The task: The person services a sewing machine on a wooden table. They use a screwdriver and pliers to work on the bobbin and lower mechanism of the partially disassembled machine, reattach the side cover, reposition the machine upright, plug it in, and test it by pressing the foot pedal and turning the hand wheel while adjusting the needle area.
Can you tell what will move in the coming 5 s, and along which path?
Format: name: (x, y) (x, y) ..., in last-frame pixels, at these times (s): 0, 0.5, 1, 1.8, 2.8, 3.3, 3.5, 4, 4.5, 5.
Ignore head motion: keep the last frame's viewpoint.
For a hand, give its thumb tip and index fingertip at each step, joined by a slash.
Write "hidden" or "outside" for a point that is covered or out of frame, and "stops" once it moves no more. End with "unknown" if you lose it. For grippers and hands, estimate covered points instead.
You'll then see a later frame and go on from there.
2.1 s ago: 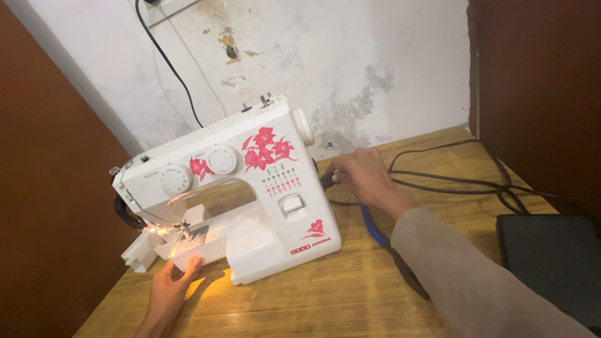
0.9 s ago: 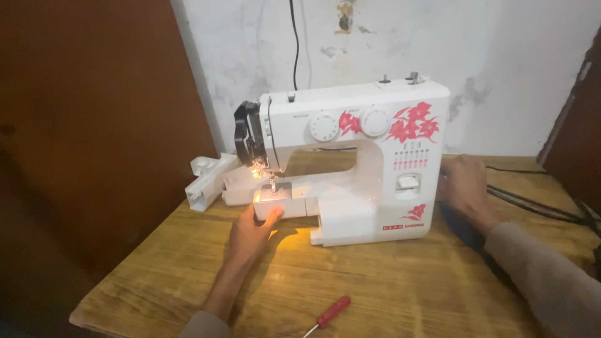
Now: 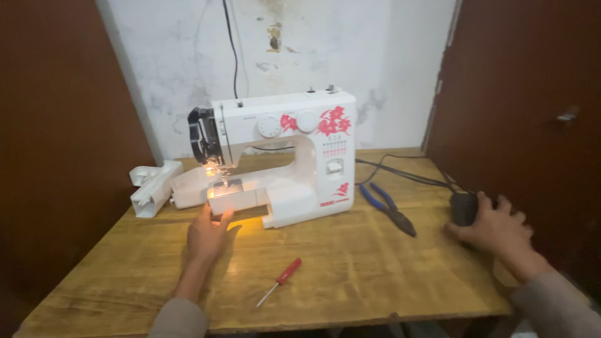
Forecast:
black foot pedal: (467, 212) (462, 200) (387, 203) (367, 220) stops
left hand: (234, 207)/(220, 199) (236, 205)/(223, 193) (234, 207)/(222, 191) (234, 208)/(223, 194) (235, 203)/(226, 193) (237, 203)/(225, 187) stops
right hand: (442, 228)/(480, 192) (438, 210)/(466, 172) (366, 215)/(381, 171) (353, 232)/(366, 191) (357, 227)/(365, 193) (358, 227)/(366, 195) (357, 228)/(365, 195) stops

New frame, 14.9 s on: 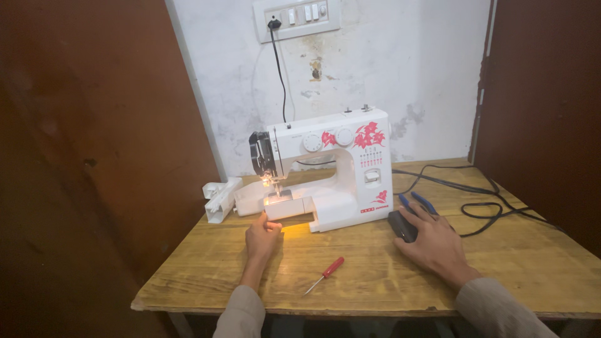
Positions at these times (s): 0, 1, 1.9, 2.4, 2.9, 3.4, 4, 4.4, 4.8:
left hand: (284, 218)/(273, 203) (285, 217)/(275, 205) (284, 217)/(276, 209) (267, 193)/(271, 213) (269, 184)/(277, 194) (270, 182)/(276, 196) (277, 184)/(279, 193) (275, 190)/(277, 196) (276, 192)/(278, 204)

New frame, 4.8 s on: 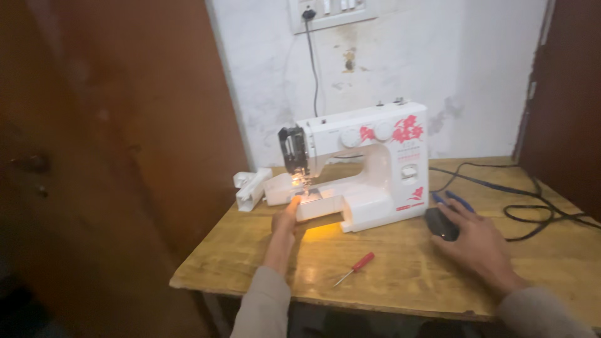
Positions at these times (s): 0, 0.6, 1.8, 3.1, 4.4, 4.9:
black foot pedal: (446, 224) (457, 228) (483, 239) (483, 239) (472, 233) (470, 233)
red-handled screwdriver: (356, 268) (356, 268) (357, 271) (309, 215) (302, 203) (295, 194)
left hand: (304, 184)/(305, 196) (305, 201)/(305, 222) (315, 212)/(298, 208) (318, 207)/(321, 206) (307, 199)/(310, 200) (301, 199)/(300, 190)
right hand: (433, 240)/(442, 203) (449, 247)/(453, 205) (388, 276)/(373, 269) (390, 225)/(392, 211) (465, 250)/(479, 215) (461, 250)/(476, 212)

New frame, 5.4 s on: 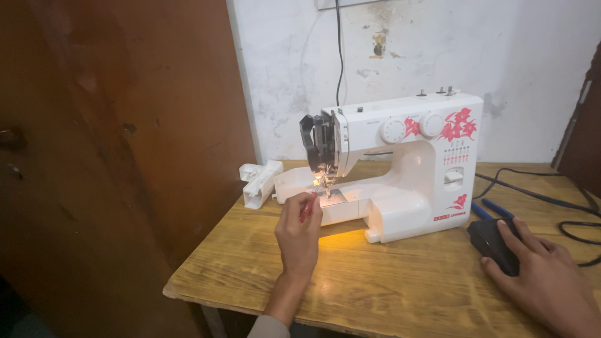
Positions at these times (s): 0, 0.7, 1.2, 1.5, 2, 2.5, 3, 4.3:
red-handled screwdriver: (309, 204) (315, 195) (315, 194) (315, 194) (316, 193) (317, 194) (316, 195) (310, 201)
left hand: (318, 200)/(310, 195) (321, 195)/(317, 185) (320, 194)/(317, 184) (319, 193)/(317, 183) (319, 193)/(318, 183) (319, 193)/(318, 183) (319, 194)/(318, 184) (319, 200)/(314, 192)

